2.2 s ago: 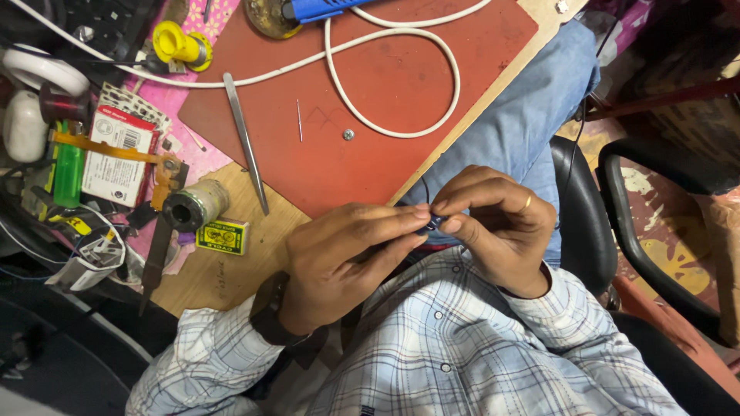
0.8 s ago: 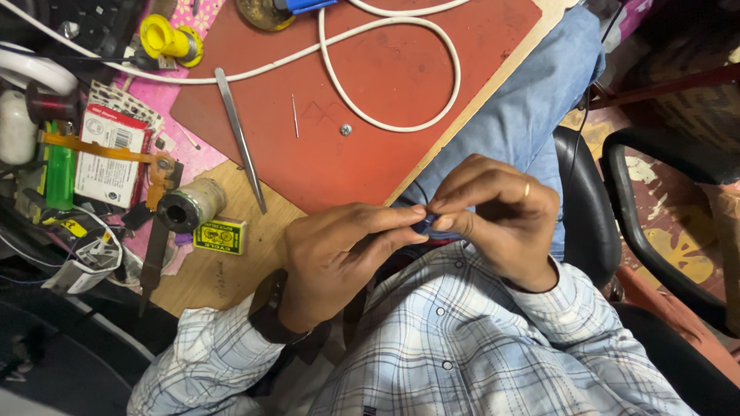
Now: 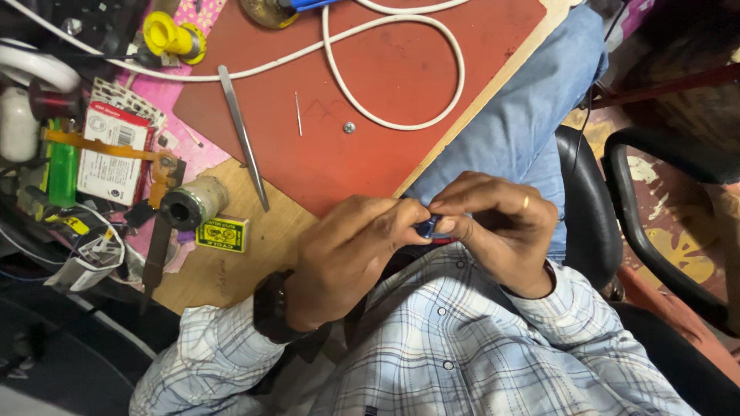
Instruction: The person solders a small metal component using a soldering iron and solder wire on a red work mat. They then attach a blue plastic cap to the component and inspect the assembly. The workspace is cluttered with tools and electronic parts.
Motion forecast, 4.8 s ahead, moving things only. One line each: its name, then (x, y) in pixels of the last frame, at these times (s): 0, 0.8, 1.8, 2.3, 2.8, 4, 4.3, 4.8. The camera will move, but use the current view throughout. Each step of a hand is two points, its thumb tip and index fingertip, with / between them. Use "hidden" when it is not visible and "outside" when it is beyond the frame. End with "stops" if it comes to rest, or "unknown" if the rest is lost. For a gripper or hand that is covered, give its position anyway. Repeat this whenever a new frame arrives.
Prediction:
small dark blue plastic cap assembly: (428, 226) (444, 264) (442, 246) (447, 249) (447, 252) (450, 229) (454, 230) (457, 231)
left hand: (413, 230)/(417, 207) (448, 277)/(431, 250) (441, 259)/(421, 233) (451, 263)/(430, 236) (446, 265)/(445, 236) (435, 240)/(444, 212) (432, 236)/(443, 215) (437, 245)/(444, 221)
right hand: (439, 223)/(446, 208) (461, 249)/(450, 205) (458, 243)/(467, 227) (460, 248)/(472, 227) (456, 248)/(466, 232) (468, 226)/(472, 209) stops

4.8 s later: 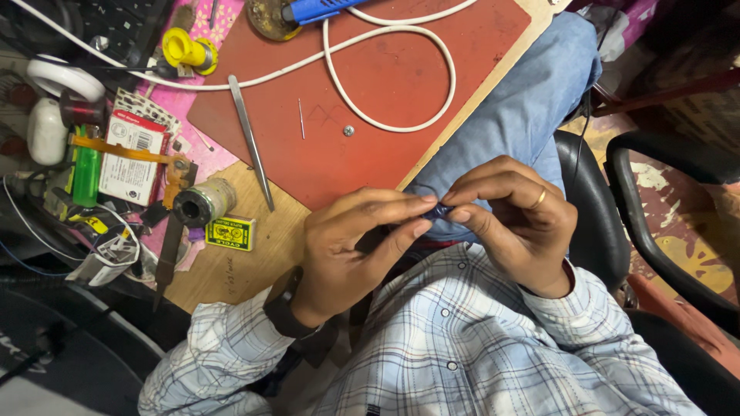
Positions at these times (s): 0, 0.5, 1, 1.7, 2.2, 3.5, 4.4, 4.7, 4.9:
small dark blue plastic cap assembly: (439, 211) (437, 215) (438, 223) (437, 219) (437, 224) (461, 313) hidden hidden hidden
left hand: (421, 225)/(425, 200) (421, 226)/(428, 207) (418, 230)/(426, 214) (424, 229)/(416, 213) (416, 228)/(419, 217) (446, 312)/(468, 294) (425, 232)/(434, 220) (423, 204)/(431, 194) (419, 193)/(428, 185)
right hand: (451, 211)/(457, 195) (452, 215)/(457, 207) (455, 215)/(473, 198) (454, 216)/(458, 201) (449, 223)/(451, 209) (483, 309)/(508, 287) (476, 226)/(455, 198) (465, 200)/(454, 172) (470, 185)/(451, 157)

